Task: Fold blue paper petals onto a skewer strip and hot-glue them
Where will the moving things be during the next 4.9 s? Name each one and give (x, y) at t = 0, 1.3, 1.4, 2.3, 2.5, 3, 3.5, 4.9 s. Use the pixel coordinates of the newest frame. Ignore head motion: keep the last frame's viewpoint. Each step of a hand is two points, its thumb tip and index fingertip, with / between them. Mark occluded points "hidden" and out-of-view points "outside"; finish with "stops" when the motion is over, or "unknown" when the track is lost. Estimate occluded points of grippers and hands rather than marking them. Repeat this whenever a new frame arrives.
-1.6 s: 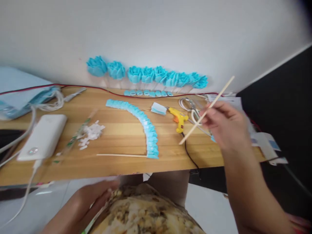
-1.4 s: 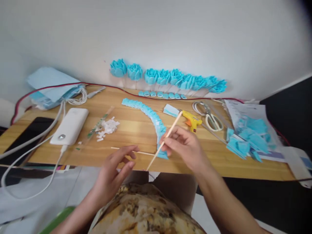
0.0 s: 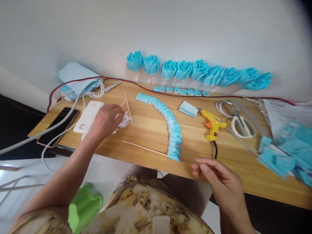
left hand: (123, 112)/(124, 113) (120, 120)/(130, 120) (116, 121)/(125, 124) (117, 122)/(129, 123) (116, 121)/(125, 124) (121, 115)/(117, 116) (117, 114)/(117, 113) (131, 100)/(127, 101)
right hand: (199, 163)/(195, 162) (199, 161)/(194, 161) (200, 163)/(195, 162) (195, 158)/(192, 158) (195, 158)/(192, 158) (195, 156)/(192, 155) (193, 156)/(191, 155) (192, 159)/(187, 157)

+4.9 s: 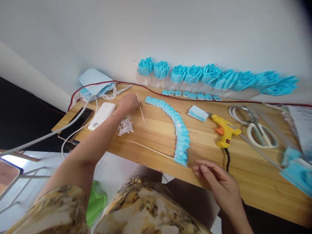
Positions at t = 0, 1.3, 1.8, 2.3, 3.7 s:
wooden skewer: (141, 109) (143, 106) (142, 105) hidden (129, 105)
right hand: (200, 165)/(195, 163) (200, 166)/(195, 164) (201, 167)/(195, 164) (200, 166)/(195, 163) (205, 164)/(205, 164)

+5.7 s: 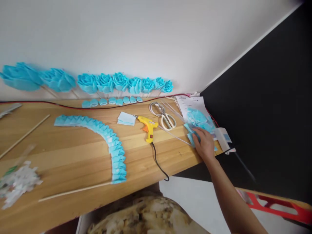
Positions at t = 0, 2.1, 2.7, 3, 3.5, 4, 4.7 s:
translucent glue sticks: (175, 112) (250, 80) (221, 95) (201, 109) (100, 151) (100, 144) (73, 149)
blue paper piece: hidden (198, 114) (189, 124) (183, 150) (120, 200) (115, 182) hidden
stack of blue paper scraps: (192, 136) (196, 149) stops
right hand: (193, 134)/(191, 130) (220, 95)/(216, 94) (204, 107)/(197, 107) (192, 123)/(184, 124) (134, 175)/(127, 179) (131, 173)/(130, 172) (214, 126)/(210, 121)

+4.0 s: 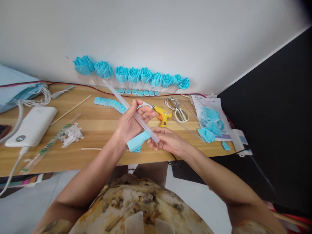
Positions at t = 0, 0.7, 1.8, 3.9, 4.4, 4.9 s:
translucent glue sticks: (132, 112) (114, 111) (119, 113) hidden hidden hidden
left hand: (137, 99)/(144, 104) (122, 110)/(131, 109) (131, 111)/(136, 113) (145, 185)/(155, 179) (139, 187)/(149, 181) (133, 187)/(141, 183)
right hand: (151, 136)/(149, 137) (230, 123)/(227, 119) (225, 118)/(226, 118) (192, 121)/(195, 117) (214, 129)/(214, 129) (212, 142)/(215, 138)

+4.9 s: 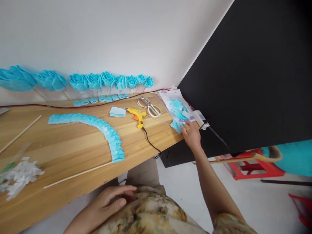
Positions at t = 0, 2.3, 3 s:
stack of blue paper scraps: (177, 126) (183, 114) (183, 114)
right hand: (182, 126)/(184, 123) (191, 106)/(190, 103) (154, 120)/(154, 128)

